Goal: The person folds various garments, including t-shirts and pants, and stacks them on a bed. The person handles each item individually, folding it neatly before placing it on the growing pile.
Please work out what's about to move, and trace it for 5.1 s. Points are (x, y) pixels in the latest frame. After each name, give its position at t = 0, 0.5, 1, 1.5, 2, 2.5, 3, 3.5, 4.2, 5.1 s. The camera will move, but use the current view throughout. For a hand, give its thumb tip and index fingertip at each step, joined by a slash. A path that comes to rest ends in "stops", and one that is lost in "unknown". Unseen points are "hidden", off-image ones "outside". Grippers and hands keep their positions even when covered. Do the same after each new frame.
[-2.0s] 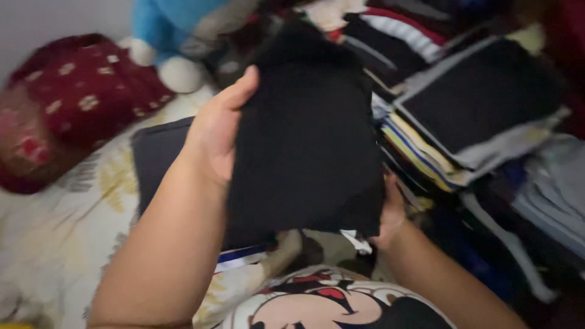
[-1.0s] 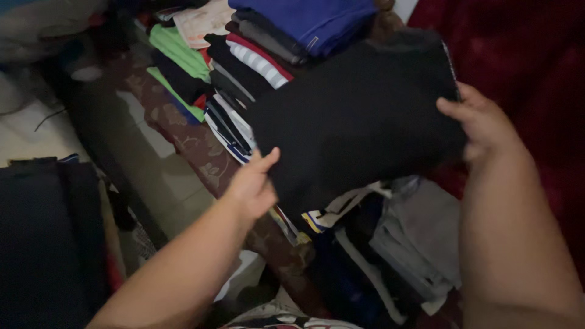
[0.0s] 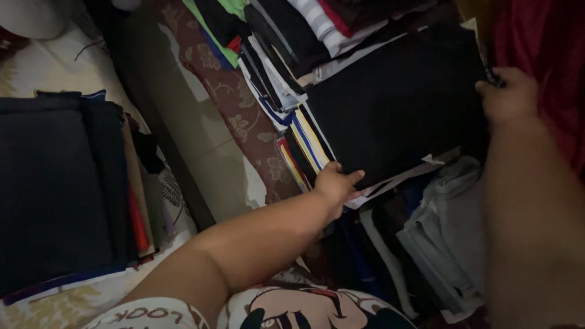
folded dark gray garment: (48, 194) (48, 194) (48, 194) (48, 194) (48, 194) (48, 194) (48, 194) outside (135, 201) (381, 200)
left hand: (361, 173)/(342, 165) (342, 178)/(339, 172) (156, 172)/(148, 156) outside (70, 288)/(47, 263) (135, 259)/(131, 217) (110, 259)/(116, 221) outside outside/(18, 137) (286, 193)/(305, 159)
right hand: (478, 86)/(492, 70) (467, 105)/(512, 72) (319, 134)/(330, 113) (254, 166)/(257, 157) (200, 201)/(203, 189) (215, 215)/(218, 204) (218, 220)/(222, 209) (218, 218)/(217, 213) (268, 246)/(239, 213) (470, 192)/(473, 161)

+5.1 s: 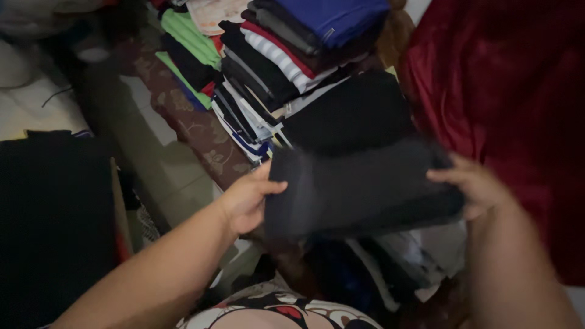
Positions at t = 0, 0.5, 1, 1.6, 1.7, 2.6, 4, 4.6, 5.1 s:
folded dark gray garment: (364, 187) (368, 110) (366, 110) (366, 121) stops
black t-shirt with yellow collar: (55, 228) (55, 228) (55, 228) (55, 228) (55, 228) (55, 228) (102, 139) (210, 149) (271, 231)
left hand: (285, 187)/(298, 158) (336, 163)/(318, 150) (343, 167)/(326, 157) (290, 200)/(282, 192) (271, 211)/(265, 204) (113, 292)/(115, 259) (63, 120)/(65, 106) (132, 73)/(164, 79) (180, 170)/(200, 179)
right hand: (431, 174)/(428, 153) (425, 108)/(432, 96) (426, 102)/(433, 89) (354, 136)/(364, 112) (350, 142)/(361, 118) (245, 224)/(244, 210) (236, 240)/(235, 232) (288, 203)/(259, 196) (341, 239)/(329, 219)

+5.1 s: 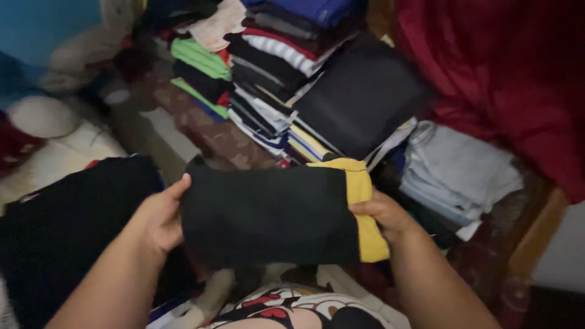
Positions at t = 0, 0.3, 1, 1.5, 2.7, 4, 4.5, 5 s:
black t-shirt with yellow collar: (283, 213) (356, 180) (368, 113) (368, 119) (371, 109) (366, 114) (356, 105) (359, 106)
left hand: (189, 174)/(211, 180) (284, 176)/(288, 150) (340, 153)/(327, 157) (321, 125)/(309, 113) (329, 111)/(324, 107) (328, 158)/(324, 164) (349, 151)/(338, 156) (353, 142)/(341, 144)
right hand: (354, 209)/(340, 194) (419, 156)/(407, 142) (423, 91)/(426, 85) (403, 71)/(410, 57) (402, 68)/(401, 61) (452, 83)/(451, 78) (423, 117)/(415, 129) (423, 79)/(415, 95)

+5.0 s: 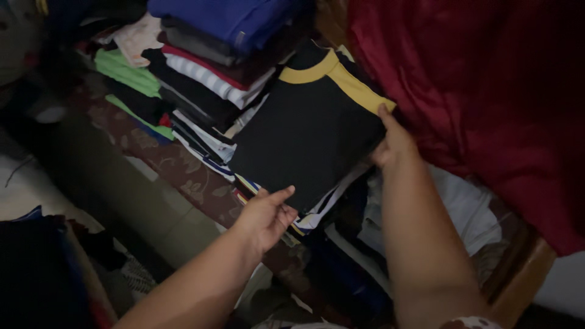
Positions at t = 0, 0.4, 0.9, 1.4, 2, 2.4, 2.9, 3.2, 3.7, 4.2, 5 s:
black t-shirt with yellow collar: (311, 130) (334, 122) (337, 80) (339, 105) (364, 97) (334, 49) (338, 103) (340, 100) (336, 111) (327, 122) (327, 122)
left hand: (291, 187)/(281, 185) (273, 191)/(277, 176) (229, 159)/(231, 123) (314, 172)/(304, 163) (290, 155)/(292, 137) (251, 143)/(234, 103) (312, 173)/(290, 161) (318, 180)/(298, 164) (323, 188)/(304, 178) (330, 169)/(317, 142) (333, 169)/(321, 142)
right hand: (380, 104)/(376, 116) (403, 88)/(402, 81) (447, 25)/(425, 14) (415, 101)/(427, 90) (447, 49)/(447, 39) outside (417, 95)/(432, 83) (430, 98)/(442, 87) (388, 105)/(400, 87) (333, 84)/(334, 82) (348, 39)/(346, 32)

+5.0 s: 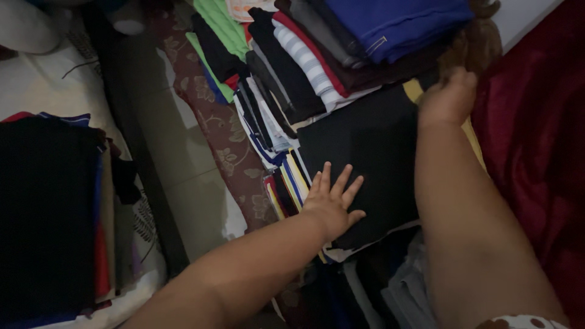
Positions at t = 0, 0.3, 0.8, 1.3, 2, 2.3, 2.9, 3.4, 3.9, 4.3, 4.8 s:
folded plain black t-shirt: (48, 215) (48, 215) (48, 215) (48, 215) (48, 215) (48, 215) (16, 178) outside (160, 172) (202, 242) (358, 256)
left hand: (365, 213)/(363, 178) (364, 216)/(362, 180) (310, 269)/(323, 227) (117, 273)/(112, 245) (72, 282)/(81, 249) (75, 292)/(87, 263) outside/(25, 221) outside outside/(38, 148) (88, 166)/(129, 187) (270, 236)/(292, 194)
right hand: (443, 84)/(443, 74) (396, 102)/(409, 80) (387, 157)/(408, 130) (311, 218)/(327, 200) (196, 256)/(203, 234) (197, 270)/(204, 247) (195, 269)/(198, 251) (201, 275)/(203, 260) (245, 277)/(223, 247) (291, 290)/(285, 267) (463, 262)/(452, 239)

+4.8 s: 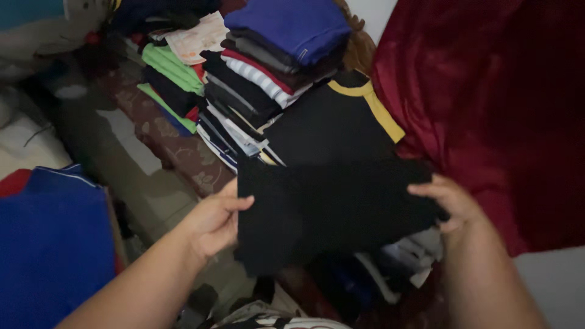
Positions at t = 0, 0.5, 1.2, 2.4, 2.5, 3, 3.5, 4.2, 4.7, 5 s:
folded plain black t-shirt: (334, 212) (347, 115) (351, 115) (345, 120) stops
left hand: (254, 201)/(264, 169) (315, 160)/(301, 156) (335, 177)/(306, 165) (218, 216)/(212, 211) (174, 229)/(169, 223) (135, 280)/(110, 242) (135, 304)/(136, 255) (131, 285)/(133, 247) (124, 276)/(135, 246) (115, 285)/(126, 246)
right hand: (408, 185)/(398, 174) (404, 104)/(410, 87) (412, 102)/(421, 86) (350, 135)/(358, 115) (350, 137)/(357, 117) (340, 153)/(349, 139) (238, 242)/(234, 224) (227, 243)/(227, 233) (230, 243)/(230, 234) (231, 245)/(232, 236)

